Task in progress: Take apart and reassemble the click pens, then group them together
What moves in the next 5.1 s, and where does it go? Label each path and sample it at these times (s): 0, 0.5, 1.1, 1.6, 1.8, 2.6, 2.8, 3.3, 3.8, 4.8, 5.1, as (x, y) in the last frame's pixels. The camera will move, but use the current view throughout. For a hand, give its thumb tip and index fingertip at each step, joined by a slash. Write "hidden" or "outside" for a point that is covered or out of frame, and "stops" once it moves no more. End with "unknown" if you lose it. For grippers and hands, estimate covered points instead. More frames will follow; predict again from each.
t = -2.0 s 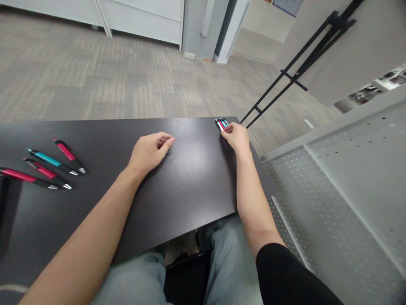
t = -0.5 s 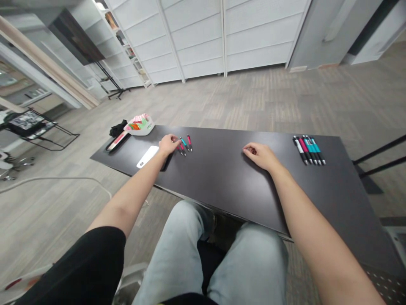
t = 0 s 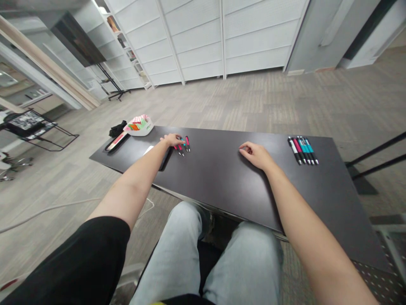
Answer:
teal pen barrel: (183, 141) (199, 140) (223, 138) (233, 142) (236, 139) (239, 142) (237, 143) (236, 142) (235, 141) (238, 142) (241, 145)
black pen grip with silver tip: (186, 148) (201, 148) (225, 147) (235, 153) (233, 152) (233, 134) (232, 135) stops
right hand: (239, 151)/(240, 152) (239, 151)/(240, 153) (240, 150)/(240, 150) (240, 145)/(239, 150) (231, 146)/(236, 150) (237, 143)/(241, 147) (233, 140)/(236, 151) (234, 137)/(239, 152) (232, 141)/(238, 150) (236, 141)/(239, 147) (235, 146)/(241, 144)

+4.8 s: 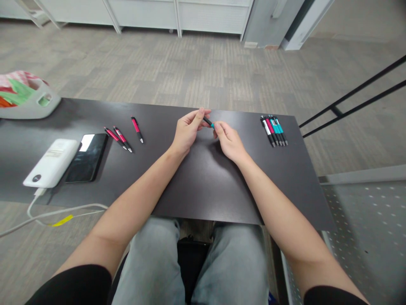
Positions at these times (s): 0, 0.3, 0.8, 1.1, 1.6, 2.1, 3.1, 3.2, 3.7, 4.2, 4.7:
teal pen barrel: (214, 127) (218, 130) (222, 126) (223, 126) (217, 128) (213, 134) (213, 126) stops
black pen grip with silver tip: (207, 121) (207, 119) (213, 117) (214, 117) (211, 115) (207, 120) stops
left hand: (207, 102)/(209, 113) (200, 99)/(205, 109) (187, 117)/(185, 114) (189, 125)/(188, 123) (207, 111)/(208, 106) (213, 106)/(220, 115) (215, 105)/(214, 116) (215, 105)/(214, 116) stops
right hand: (209, 124)/(213, 131) (207, 130)/(214, 128) (213, 125)/(218, 129) (214, 125)/(218, 129) (211, 118)/(210, 132) (203, 121)/(205, 135) (205, 123)/(208, 129) (202, 127)/(213, 126) (205, 125)/(214, 127) (207, 122)/(212, 131) (205, 125)/(211, 128)

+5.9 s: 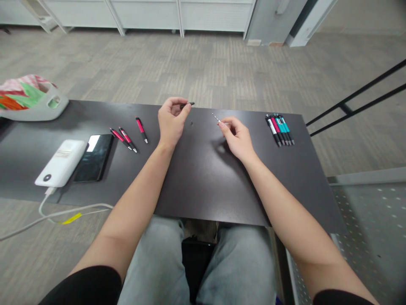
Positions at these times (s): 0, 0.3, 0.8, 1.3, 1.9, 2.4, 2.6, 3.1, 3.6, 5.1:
black pen grip with silver tip: (187, 105) (194, 120) (197, 124) (196, 124) (196, 124) (196, 124) (196, 124) (196, 124) (196, 124) hidden
white ink refill: (216, 119) (218, 118) (218, 119) (219, 119) (216, 121) (214, 122) (215, 122) (215, 123) (214, 123) (207, 128)
left hand: (193, 101)/(186, 103) (196, 120)/(197, 115) (194, 132)/(204, 119) (197, 131)/(203, 124) (206, 125)/(202, 112) (208, 110)/(200, 114) (199, 101)/(191, 110) (203, 125)/(203, 116) (203, 126)/(205, 119) (205, 131)/(211, 125)

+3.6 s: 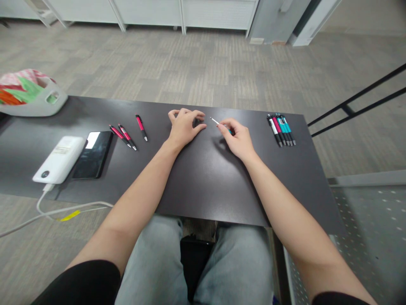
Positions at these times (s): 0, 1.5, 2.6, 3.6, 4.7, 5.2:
white ink refill: (215, 121) (207, 127) (202, 120) (200, 124) stops
left hand: (204, 125)/(205, 117) (205, 130)/(212, 124) (203, 127)/(208, 120) (218, 140)/(217, 140) (204, 143)/(200, 137) (206, 122)/(205, 123)
right hand: (215, 125)/(217, 129) (219, 121)/(221, 127) (219, 131)/(217, 126) (216, 137)/(222, 134) (222, 125)/(229, 125) (223, 128)/(228, 125)

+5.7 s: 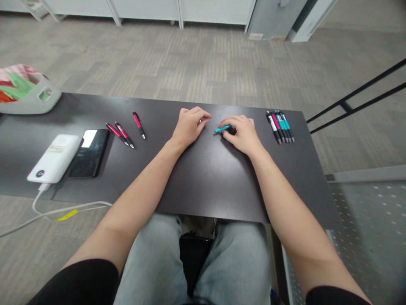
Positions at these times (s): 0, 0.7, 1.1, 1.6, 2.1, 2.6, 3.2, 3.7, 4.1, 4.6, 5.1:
teal pen barrel: (223, 130) (216, 130) (213, 123) (212, 123) (212, 123) (212, 123) (218, 127) (214, 128) (224, 107) (214, 119) (213, 114)
small white click mechanism piece: hidden hidden hidden (205, 122) (205, 122) (205, 122) (204, 118) (204, 116) (200, 110) (205, 115) hidden
left hand: (206, 120)/(211, 121) (209, 123)/(212, 123) (207, 122)/(211, 123) (186, 108)/(188, 108) (185, 118)/(191, 112) (188, 117)/(194, 113) (208, 128)/(210, 129) (200, 115)/(204, 117) (196, 110)/(197, 109) (202, 115)/(202, 116) (198, 119)/(196, 115)
right hand: (222, 133)/(218, 131) (213, 138)/(211, 134) (212, 134)/(207, 129) (216, 126)/(215, 112) (224, 117)/(226, 112) (220, 124)/(216, 117) (218, 130)/(215, 128) (213, 131)/(214, 128) (222, 109)/(220, 103) (208, 123)/(207, 119) (208, 120)/(211, 114)

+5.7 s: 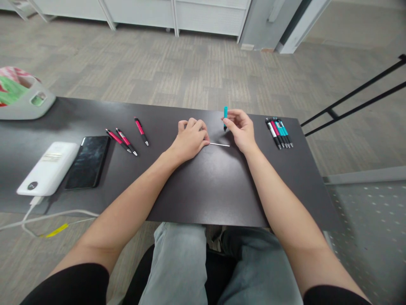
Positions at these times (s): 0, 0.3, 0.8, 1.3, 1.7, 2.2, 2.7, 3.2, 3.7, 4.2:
teal pen barrel: (225, 117) (227, 116) (223, 119) (224, 118) (218, 123) (208, 129) stops
white ink refill: (218, 144) (208, 114) (203, 114) (200, 110) (203, 119) (201, 116) stops
left hand: (208, 141)/(206, 144) (194, 118)/(195, 119) (191, 112)/(189, 114) (188, 110)/(186, 112) (194, 118)/(194, 119) (207, 115)/(198, 119) (207, 112)/(197, 116) (204, 114)/(199, 115) (209, 115)/(200, 115) (210, 118)/(204, 116)
right hand: (221, 118)/(224, 114) (222, 118)/(223, 114) (218, 122)/(218, 118) (219, 120)/(218, 117) (214, 125)/(214, 122) (204, 135)/(205, 130) (205, 132)/(205, 129) (208, 127)/(207, 130) (207, 129)/(206, 129) (206, 130)/(206, 129)

